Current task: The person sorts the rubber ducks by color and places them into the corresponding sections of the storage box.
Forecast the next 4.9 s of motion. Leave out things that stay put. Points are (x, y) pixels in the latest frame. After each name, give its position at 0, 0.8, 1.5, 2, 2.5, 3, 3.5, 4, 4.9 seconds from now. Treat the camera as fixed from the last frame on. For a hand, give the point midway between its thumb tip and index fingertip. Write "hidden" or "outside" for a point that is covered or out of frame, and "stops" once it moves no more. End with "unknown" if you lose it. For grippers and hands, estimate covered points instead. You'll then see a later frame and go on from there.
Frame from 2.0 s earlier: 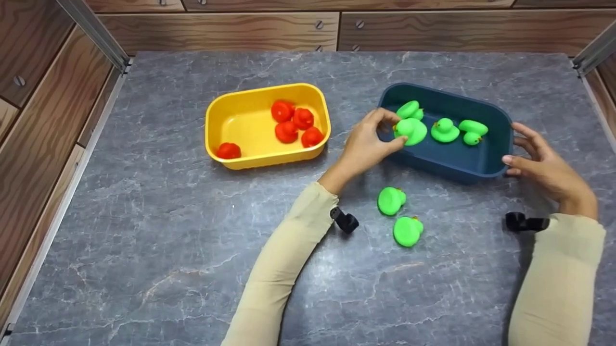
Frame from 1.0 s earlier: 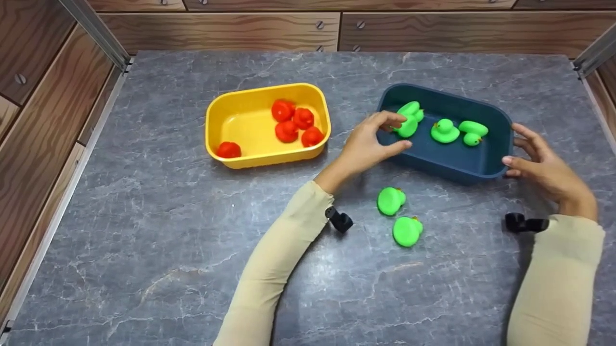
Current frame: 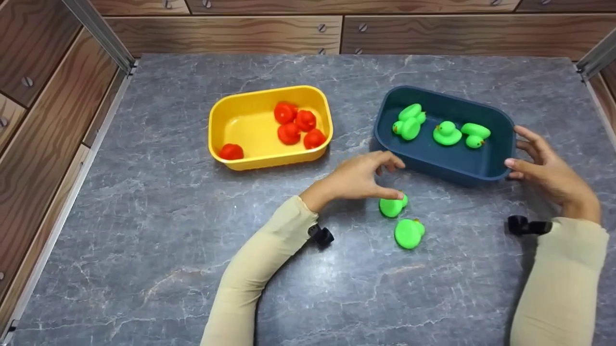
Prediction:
green rubber duck: (393, 205) (393, 205) (393, 200) (399, 195) (409, 178) (414, 154) (422, 138) (425, 129) (401, 145)
left hand: (408, 186) (404, 207) (403, 207) (407, 201) (415, 184) (420, 162) (427, 146) (429, 137) (429, 166)

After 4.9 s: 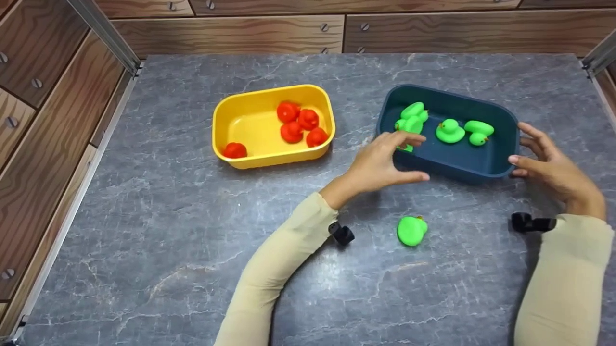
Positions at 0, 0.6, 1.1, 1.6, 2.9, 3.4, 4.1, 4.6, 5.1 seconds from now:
green rubber duck: (412, 231) (412, 231) (412, 231) (412, 230) (415, 227) (422, 218) (438, 186) (440, 166) (441, 150)
left hand: (431, 164) (418, 202) (423, 227) (423, 237) (426, 234) (432, 224) (449, 192) (450, 171) (451, 155)

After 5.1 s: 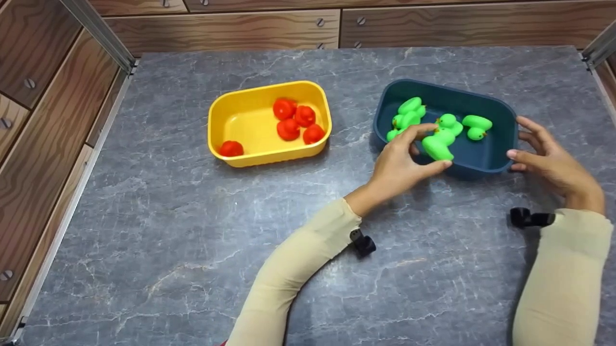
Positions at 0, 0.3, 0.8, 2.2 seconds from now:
left hand: (448, 151) (449, 144) (452, 140) (447, 135)

